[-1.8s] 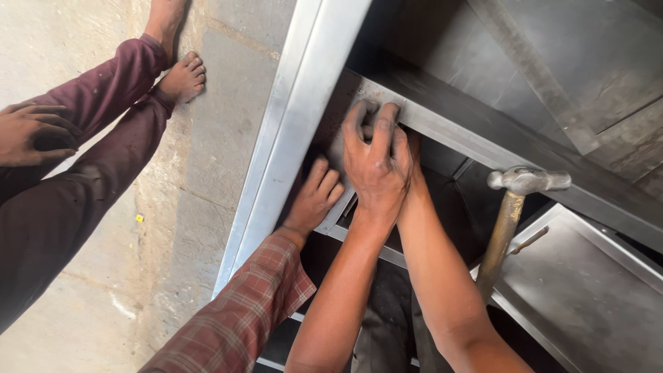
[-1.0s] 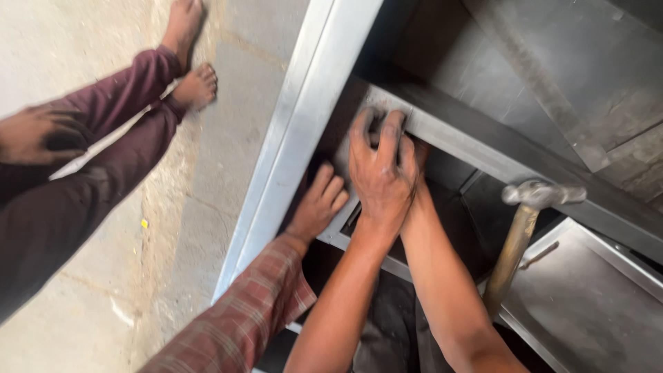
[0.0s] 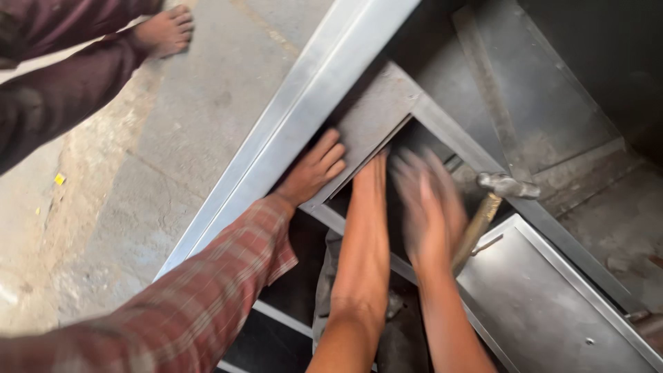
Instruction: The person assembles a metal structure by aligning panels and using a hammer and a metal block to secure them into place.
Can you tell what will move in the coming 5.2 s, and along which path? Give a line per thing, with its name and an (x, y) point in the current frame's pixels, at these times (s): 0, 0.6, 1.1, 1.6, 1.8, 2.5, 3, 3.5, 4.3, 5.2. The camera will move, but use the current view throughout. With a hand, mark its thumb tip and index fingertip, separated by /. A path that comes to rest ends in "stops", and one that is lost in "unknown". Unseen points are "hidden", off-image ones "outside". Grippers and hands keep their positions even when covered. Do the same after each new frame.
ball-peen hammer with wooden handle: (485, 212) (438, 169) (381, 143) (368, 143) (375, 151) (420, 134) (573, 201) (579, 158) (629, 230) outside
left hand: (335, 164)/(343, 147) (318, 154)/(330, 131) (339, 135)/(356, 105) (349, 133)/(366, 102) (342, 147)/(356, 118) (330, 134)/(333, 111) (325, 128)/(336, 109) (328, 125)/(335, 105) (322, 125)/(328, 104) (329, 130)/(330, 112)
right hand: (425, 179)/(429, 154) (420, 229)/(447, 187) (384, 190)/(378, 156) (381, 185)/(374, 157) (386, 192)/(378, 159) (414, 182)/(429, 148) (419, 179)/(420, 142) (454, 163)/(468, 150) (449, 192)/(467, 183) (443, 165)/(469, 157)

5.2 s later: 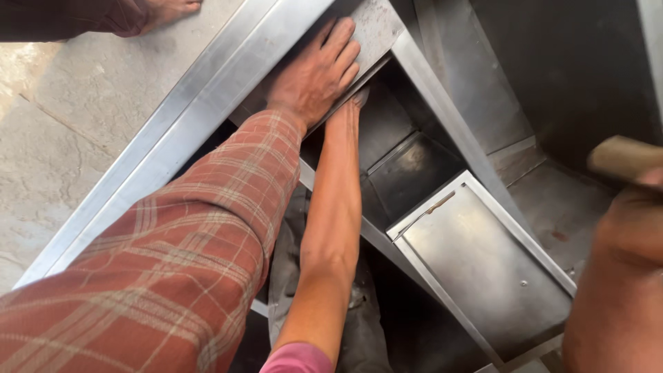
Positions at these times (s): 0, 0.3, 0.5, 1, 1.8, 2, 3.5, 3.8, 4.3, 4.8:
ball-peen hammer with wooden handle: (637, 161) (523, 65) (603, 147) (565, 174) (429, 85) (430, 87) (484, 64) (572, 81) (571, 171) (423, 75)
left hand: (337, 76)/(342, 58) (340, 84)/(346, 57) (338, 85)/(345, 62) (336, 82)/(341, 63) (341, 80)/(345, 57) (339, 79)/(344, 61) (342, 84)/(344, 66) (340, 85)/(341, 68) (341, 83)/(340, 69) (338, 89)/(339, 75)
right hand: (458, 123)/(481, 119) (454, 127)/(478, 124) (456, 127)/(478, 124) (443, 125)/(461, 119) (442, 124)/(456, 115) (447, 119)/(465, 113) (461, 101)/(480, 100) (464, 130)/(485, 124) (450, 138)/(470, 137) (436, 113)/(453, 103)

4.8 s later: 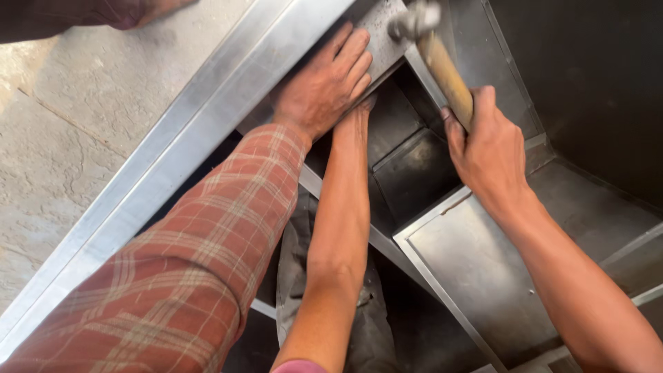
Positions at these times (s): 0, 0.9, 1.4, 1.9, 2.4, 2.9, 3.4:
ball-peen hammer with wooden handle: (440, 64) (446, 47) (550, 45) (408, 74) (436, 110) hidden hidden
rectangular metal block: hidden hidden hidden (434, 138) (425, 210) (470, 321) (382, 330)
left hand: (347, 80)/(348, 65) (350, 83)/(352, 62) (350, 85)/(352, 66) (328, 96)/(364, 89) (402, 191)/(405, 186) (488, 316)/(489, 262) (454, 220)/(470, 198)
right hand: (454, 109)/(476, 96) (461, 111)/(492, 54) (503, 110)/(552, 67) (409, 186)/(460, 127) (421, 246)/(466, 200) (468, 286)/(448, 241) (385, 315)/(364, 299)

